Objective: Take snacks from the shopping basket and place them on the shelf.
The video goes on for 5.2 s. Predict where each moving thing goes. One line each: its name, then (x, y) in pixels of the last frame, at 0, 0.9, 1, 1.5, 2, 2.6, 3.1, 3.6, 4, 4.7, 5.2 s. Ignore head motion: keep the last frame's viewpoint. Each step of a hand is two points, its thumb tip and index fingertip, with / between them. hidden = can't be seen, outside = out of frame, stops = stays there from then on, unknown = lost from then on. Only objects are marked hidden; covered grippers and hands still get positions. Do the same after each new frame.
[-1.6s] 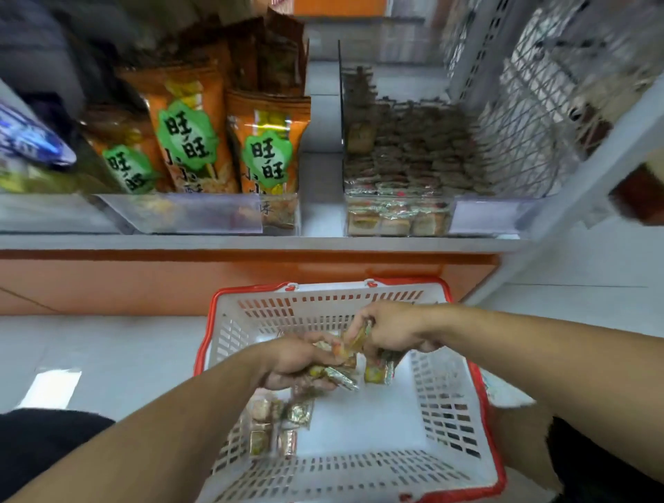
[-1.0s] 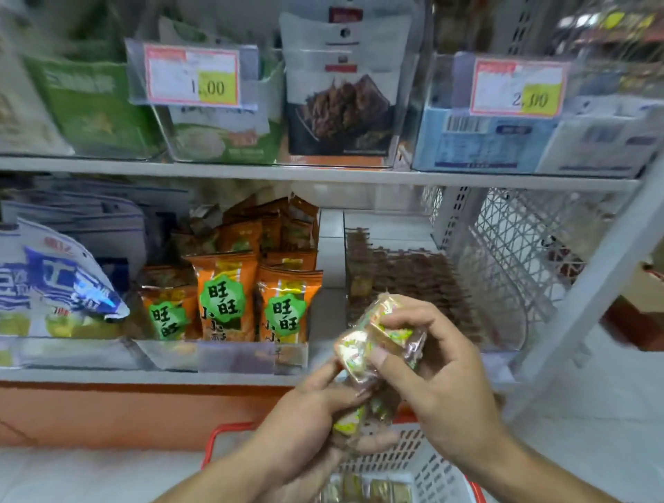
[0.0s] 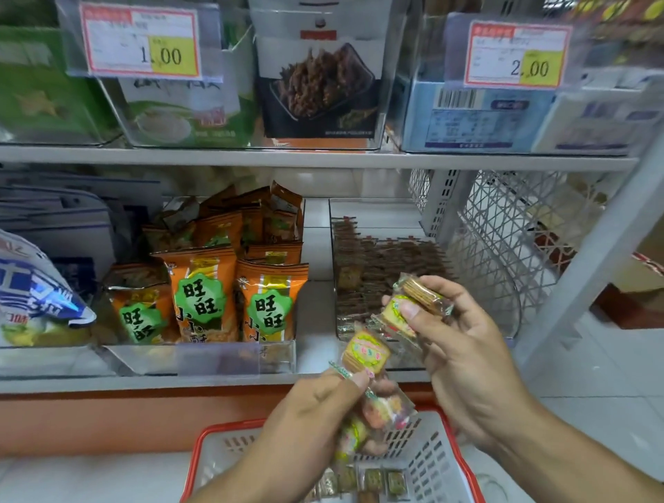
handful of small wrapped biscuits: (379, 358) (361, 373) (359, 363) (350, 362) (344, 358) (330, 366) (335, 370) (352, 398) (347, 378) (364, 418) (358, 354)
left hand: (373, 362)/(387, 376) (368, 372)/(385, 375) (365, 375)/(378, 375) (349, 363)/(360, 356) (332, 352)/(342, 353) (317, 336)/(334, 334) (332, 344)/(339, 340) (358, 367)/(360, 363) (348, 363)/(346, 361) (364, 374)/(380, 392) (357, 323)/(378, 329)
right hand: (403, 312)/(413, 285) (387, 324)/(365, 319) (387, 325)/(382, 298) (377, 338)/(365, 319) (392, 333)/(375, 321) (374, 374)/(354, 375) (391, 398)/(371, 359) (381, 446)/(365, 410) (396, 418)/(376, 371) (396, 437)/(361, 374) (386, 273)/(402, 244)

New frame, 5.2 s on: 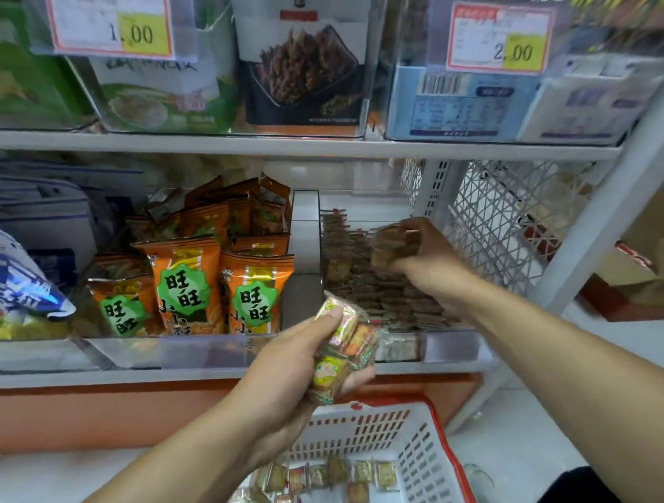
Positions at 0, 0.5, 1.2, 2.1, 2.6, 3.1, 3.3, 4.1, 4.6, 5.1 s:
handful of small wrapped biscuits: (342, 344) (337, 319) (331, 327) (343, 326) (350, 315) (337, 330) (332, 331) (333, 315) (346, 326) (369, 322)
left hand: (341, 313)/(362, 320) (345, 281)/(352, 287) (325, 284)/(343, 299) (339, 335)/(317, 278) (330, 338)/(316, 298) (323, 330)/(327, 309) (300, 303)/(323, 301) (314, 319)/(306, 293) (306, 318)/(315, 302) (328, 326)/(332, 293)
right hand: (374, 265)/(390, 235) (365, 232)/(372, 210) (344, 231)/(344, 221) (364, 338)/(341, 314) (383, 306)/(357, 309) (364, 345)/(343, 305) (348, 353)/(333, 301) (362, 337)/(348, 308) (365, 353)/(362, 319) (386, 351)/(378, 311)

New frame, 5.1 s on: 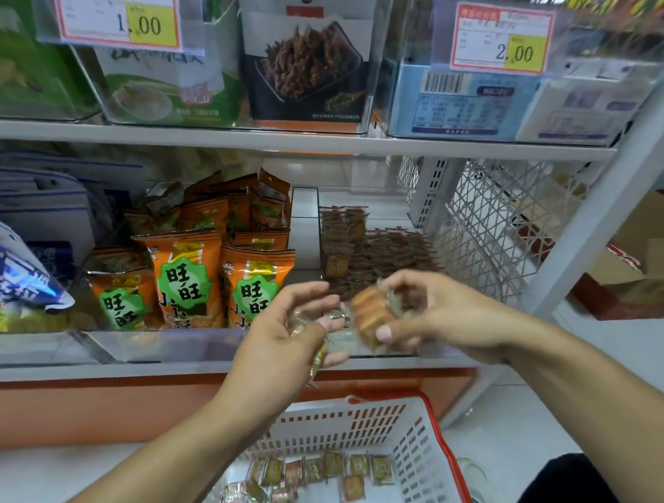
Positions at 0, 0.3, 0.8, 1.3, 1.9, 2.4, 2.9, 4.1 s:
handful of small wrapped biscuits: (368, 316) (331, 354) (327, 355) (303, 329) (372, 246) (362, 253) stops
left hand: (328, 320)/(332, 287) (349, 314)/(308, 263) (344, 313)/(318, 267) (271, 269)/(305, 271) (371, 334)/(334, 262) (358, 327)/(332, 266) (331, 458)/(331, 441) outside
right hand: (385, 344)/(377, 305) (370, 253)/(377, 226) (363, 240)/(365, 213) (296, 344)/(300, 300) (378, 251)/(377, 241) (375, 251)/(364, 251) (314, 385)/(310, 385) outside/(259, 481)

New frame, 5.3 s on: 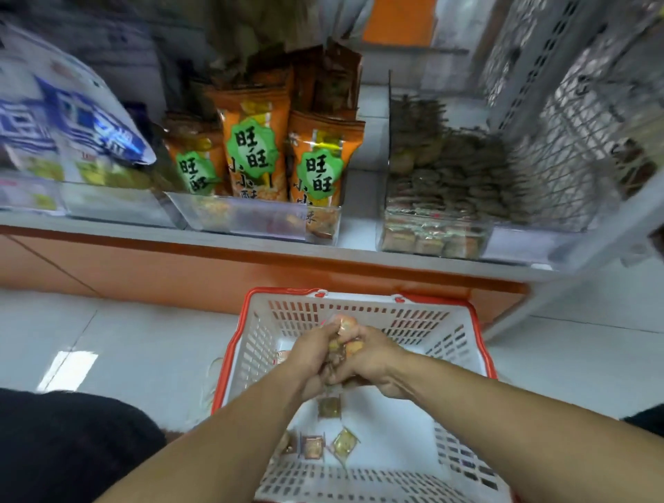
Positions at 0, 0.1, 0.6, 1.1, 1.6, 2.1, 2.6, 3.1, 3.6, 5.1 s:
handful of small wrapped biscuits: (341, 347) (351, 342) (413, 254) (412, 244) (421, 217) (425, 224) (410, 220) (412, 270) (400, 256) (472, 129)
left hand: (336, 327)/(354, 337) (341, 309)/(360, 323) (405, 233)/(415, 229) (404, 194)/(424, 223) (393, 189)/(415, 190) (424, 199)/(429, 208) (411, 220)/(418, 218) (433, 281)/(420, 267) (395, 248)/(406, 260) (427, 189)/(380, 137)
right hand: (333, 386)/(332, 344) (354, 378)/(347, 337) (431, 283)/(428, 227) (419, 260)/(417, 215) (439, 226)/(435, 200) (434, 230)/(432, 223) (423, 240)/(419, 226) (433, 277)/(436, 274) (424, 249)/(428, 225) (461, 137)/(476, 121)

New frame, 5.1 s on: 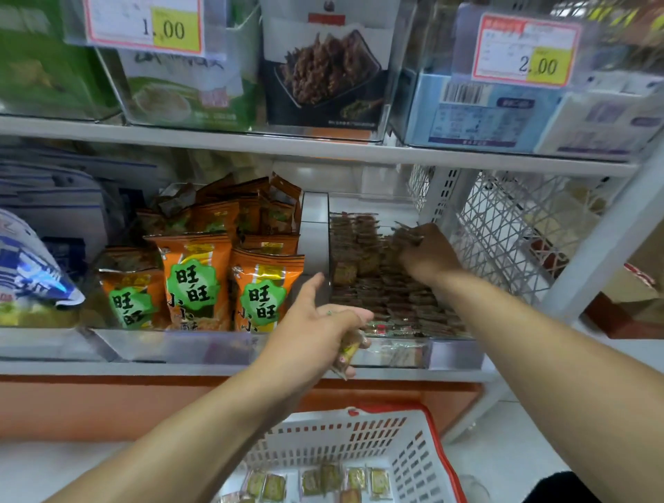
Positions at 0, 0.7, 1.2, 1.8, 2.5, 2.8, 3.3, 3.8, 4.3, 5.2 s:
handful of small wrapped biscuits: (403, 245) (390, 228) stops
handful of small wrapped biscuits: hidden hidden hidden hidden hidden hidden hidden (341, 489) (341, 489) (319, 483)
left hand: (365, 317)/(320, 264) (369, 306)/(343, 268) (317, 297)/(331, 283) (335, 311)/(335, 280) (406, 364)/(409, 298) (404, 392)/(414, 325) (402, 391)/(414, 344) (334, 473)/(339, 435) outside outside/(289, 479)
right hand: (394, 252)/(405, 237) (387, 237)/(398, 211) (390, 219)/(384, 202) (354, 323)/(360, 310) (401, 245)/(407, 234) (398, 236)/(403, 230) (399, 239)/(404, 230) (377, 314)/(367, 317) outside/(365, 466) (320, 497)/(340, 464)

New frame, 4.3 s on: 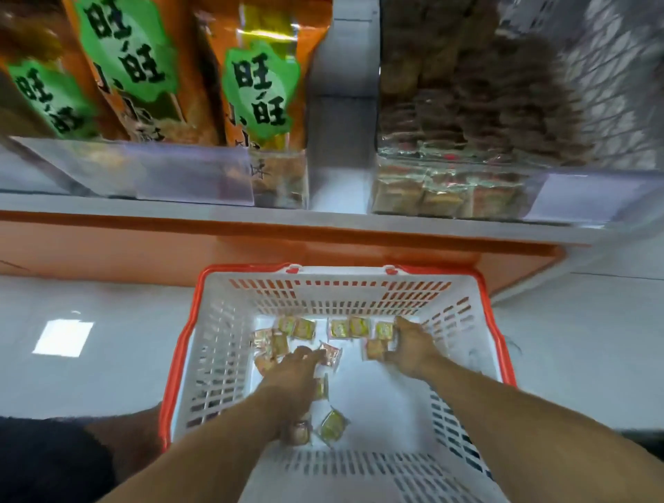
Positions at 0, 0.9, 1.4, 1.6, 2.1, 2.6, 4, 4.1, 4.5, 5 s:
handful of small wrapped biscuits: (358, 337) (347, 333) (347, 331) (347, 340) (355, 362) (347, 363) (573, 48) (560, 70) (567, 120) (576, 125)
left hand: (301, 390)/(322, 349) (326, 350)/(317, 326) (347, 352)/(346, 333) (348, 359)/(351, 351) (333, 374)/(329, 360) (347, 383)/(349, 365) (462, 209)/(474, 160) (455, 208)/(467, 168) (469, 249)/(465, 182) (439, 210)/(422, 154)
right hand: (378, 354)/(393, 321) (347, 343)/(367, 318) (347, 348)/(352, 333) (350, 360)/(353, 332) (361, 390)/(359, 371) (358, 383)/(352, 371) outside/(497, 63) (599, 6)/(467, 93) (559, 156)/(477, 135) (544, 183)/(482, 124)

